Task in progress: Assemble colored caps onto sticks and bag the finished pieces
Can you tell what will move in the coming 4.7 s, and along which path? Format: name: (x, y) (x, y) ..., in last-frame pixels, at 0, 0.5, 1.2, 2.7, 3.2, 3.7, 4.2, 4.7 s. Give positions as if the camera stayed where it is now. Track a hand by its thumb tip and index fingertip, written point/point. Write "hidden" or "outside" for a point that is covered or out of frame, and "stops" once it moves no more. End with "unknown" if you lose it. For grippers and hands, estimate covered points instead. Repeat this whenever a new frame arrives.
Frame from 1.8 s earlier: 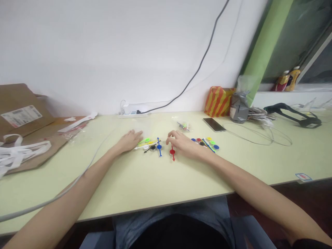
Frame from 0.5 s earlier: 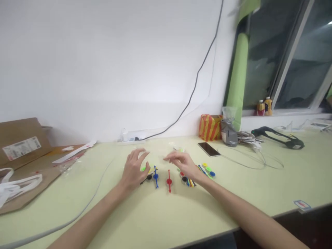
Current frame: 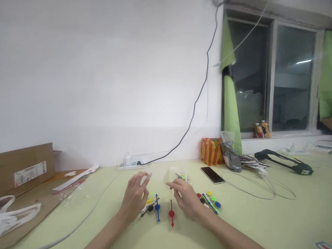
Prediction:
clear plastic bag: (160, 176) (159, 176) (165, 174) (168, 200) (161, 203) (162, 184) (157, 182) (163, 181)
red stick with cap: (172, 214) (172, 214) (172, 214) hidden hidden (175, 211) (175, 187) (163, 191)
left hand: (142, 186)/(154, 173) (141, 188)/(152, 174) (140, 189)/(157, 174) (159, 200)/(170, 190) (159, 207)/(168, 181) (156, 195)/(159, 172) (149, 189)/(149, 167) (158, 190)/(160, 171)
right hand: (176, 190)/(164, 187) (176, 192)/(164, 184) (175, 176)/(169, 175) (168, 211)/(157, 211) (164, 221)/(154, 214) (177, 202)/(171, 201) (180, 180)/(177, 185) (168, 189)/(169, 191)

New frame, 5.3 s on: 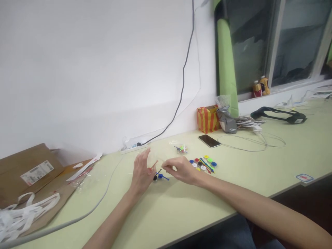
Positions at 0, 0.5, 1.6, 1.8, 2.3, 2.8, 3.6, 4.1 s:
clear plastic bag: (155, 158) (144, 154) (160, 170) (163, 169) (168, 171) (168, 170) (139, 146) (143, 148)
red stick with cap: (154, 165) (139, 164) (156, 185) (156, 187) (158, 190) (166, 182) (142, 160) (144, 161)
blue stick with cap: (160, 176) (160, 176) (180, 142) (180, 145) (179, 146) (170, 174) (144, 154) (146, 157)
left hand: (153, 164)/(150, 149) (145, 161)/(139, 151) (162, 181)/(167, 165) (163, 184)/(169, 167) (166, 187)/(171, 168) (169, 177)/(172, 167) (149, 161)/(143, 152) (149, 162)/(144, 153)
right hand: (164, 168)/(163, 172) (164, 185)/(160, 170) (189, 135)/(190, 134) (188, 135)/(190, 134) (186, 137)/(187, 134) (170, 152)/(169, 159) (173, 167)/(166, 162) (167, 176)/(166, 177)

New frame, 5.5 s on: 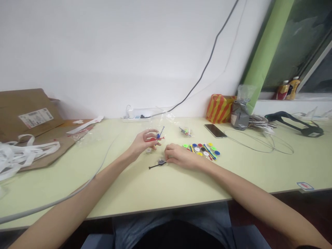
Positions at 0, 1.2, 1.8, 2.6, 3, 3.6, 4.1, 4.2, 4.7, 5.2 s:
clear plastic bag: (162, 127) (168, 140) (168, 140) (164, 138) (168, 140) (170, 151) (170, 152) (168, 152) (137, 121) (139, 121)
red stick with cap: (157, 139) (164, 153) (164, 151) (162, 147) (165, 153) (166, 160) (167, 161) (166, 160) (143, 129) (144, 132)
blue stick with cap: (159, 136) (165, 149) (165, 148) (162, 143) (164, 149) (166, 156) (166, 157) (164, 156) (142, 128) (142, 130)
black stick with cap: (161, 163) (185, 125) (186, 124) (183, 127) (185, 128) (171, 142) (165, 144) (162, 149) (136, 130) (136, 130)
left hand: (161, 141)/(160, 132) (165, 152)/(169, 143) (165, 151)/(167, 142) (164, 146)/(165, 138) (165, 151)/(168, 141) (165, 159)/(172, 148) (165, 160)/(172, 148) (166, 159)/(172, 148) (149, 133)/(144, 125) (149, 133)/(144, 127)
right hand: (168, 161)/(168, 163) (186, 126)/(187, 122) (185, 128)/(186, 123) (188, 126)/(186, 125) (189, 124)/(190, 123) (177, 134)/(174, 136) (174, 139)/(176, 141) (174, 138)/(172, 140) (173, 144)/(165, 139) (161, 145)/(160, 147)

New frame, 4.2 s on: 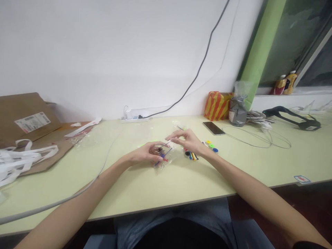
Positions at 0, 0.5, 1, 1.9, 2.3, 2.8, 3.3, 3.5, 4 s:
clear plastic bag: (166, 151) (134, 122) (136, 122) (163, 139) (161, 137) (161, 137) (161, 137) (161, 137) (157, 131)
red stick with cap: (164, 160) (140, 130) (142, 132) (166, 152) (165, 148) (165, 147) (165, 147) (165, 145) (159, 142)
blue stick with cap: (162, 156) (139, 129) (140, 130) (165, 148) (163, 146) (163, 146) (163, 146) (164, 143) (158, 138)
black stick with cap: (160, 149) (134, 131) (134, 131) (159, 145) (156, 145) (155, 145) (156, 145) (156, 144) (152, 138)
yellow stick with cap: hidden (152, 147) (152, 147) (166, 105) (165, 115) (166, 123) (168, 121) (168, 127) (160, 129)
left hand: (164, 159)/(170, 147) (147, 133)/(142, 126) (146, 133)/(142, 127) (169, 154)/(169, 140) (167, 150)/(168, 138) (166, 150)/(166, 136) (166, 151)/(165, 134) (166, 152)/(165, 134) (162, 143)/(159, 130)
right hand: (172, 137)/(169, 139) (171, 143)/(163, 138) (160, 144)/(159, 146) (167, 99)/(168, 102) (168, 108)/(166, 110) (169, 114)/(166, 117) (171, 111)/(168, 114) (170, 119)/(168, 121) (167, 101)/(164, 105)

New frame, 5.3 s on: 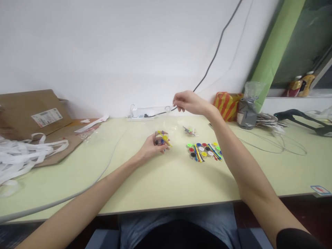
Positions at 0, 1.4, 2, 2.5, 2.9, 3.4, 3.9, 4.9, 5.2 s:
clear plastic bag: (163, 134) (165, 136) (163, 135) (163, 131) (138, 119) (137, 116) (151, 128) (165, 142) (166, 142)
black stick with cap: (157, 140) (158, 142) (157, 140) (158, 137) (140, 131) (135, 129) (146, 134) (158, 144) (158, 144)
yellow stick with cap: (165, 138) (167, 140) (165, 138) (166, 136) (145, 127) (140, 125) (152, 133) (164, 147) (164, 148)
white stick with cap: (168, 109) (172, 130) (169, 134) hidden hidden hidden hidden (166, 147) (166, 148)
green stick with cap: hidden hidden hidden hidden (154, 143) (155, 142) (166, 125) (175, 121) (174, 131)
left hand: (170, 146)/(167, 134) (171, 148)/(168, 132) (170, 144)/(166, 131) (170, 144)/(169, 134) (156, 129)/(153, 127) (148, 129)/(144, 123) (161, 137)/(157, 130) (169, 152)/(171, 139) (170, 153)/(171, 140)
right hand: (174, 105)/(176, 108) (175, 122)/(173, 126) (169, 129)/(174, 127) (163, 120)/(168, 122) (164, 121)/(163, 121) (160, 143)/(156, 144) (172, 126)/(174, 130) (179, 117)/(179, 118) (177, 125)/(176, 127)

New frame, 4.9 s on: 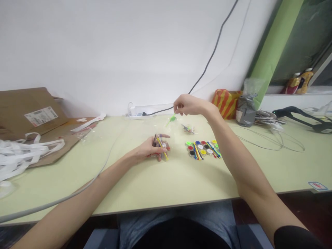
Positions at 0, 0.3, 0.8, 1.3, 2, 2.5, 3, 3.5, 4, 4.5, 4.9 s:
clear plastic bag: (163, 140) (164, 140) (165, 141) (165, 141) (166, 143) (168, 143) (164, 143) (170, 145) (168, 153) stops
red stick with cap: hidden hidden hidden hidden hidden hidden (164, 152) (169, 158) (167, 165) (169, 163) (170, 162)
blue stick with cap: hidden hidden hidden hidden hidden hidden hidden (170, 148) (169, 158) (171, 154) (172, 153)
black stick with cap: (156, 142) (156, 143) (157, 142) (157, 143) (158, 144) (162, 142) (158, 146) (163, 150) (160, 157) (162, 156) (162, 154)
yellow stick with cap: (162, 146) (162, 147) (163, 147) (163, 147) (165, 149) (169, 149) (169, 150) (174, 155) (173, 161) (175, 160) (175, 159)
green stick with cap: (173, 119) (172, 129) (171, 126) (168, 125) (169, 137) (174, 141) (171, 143) (177, 148) (175, 154) stops
left hand: (168, 150)/(169, 138) (168, 151)/(169, 139) (170, 152)/(171, 139) (170, 153)/(173, 141) (170, 153)/(171, 139) (169, 148)/(172, 138) (164, 135)/(168, 132) (164, 134)/(164, 137) (161, 133)/(162, 140) (161, 135)/(163, 133) (160, 135)/(162, 134)
right hand: (177, 114)/(177, 115) (175, 123)/(175, 125) (174, 120)/(172, 122) (171, 118)/(169, 120) (172, 130)/(172, 132) (169, 126)/(167, 127) (171, 126)/(171, 114) (177, 130)/(178, 132) (174, 135)/(171, 135) (179, 134)/(172, 133) (180, 133)/(173, 133)

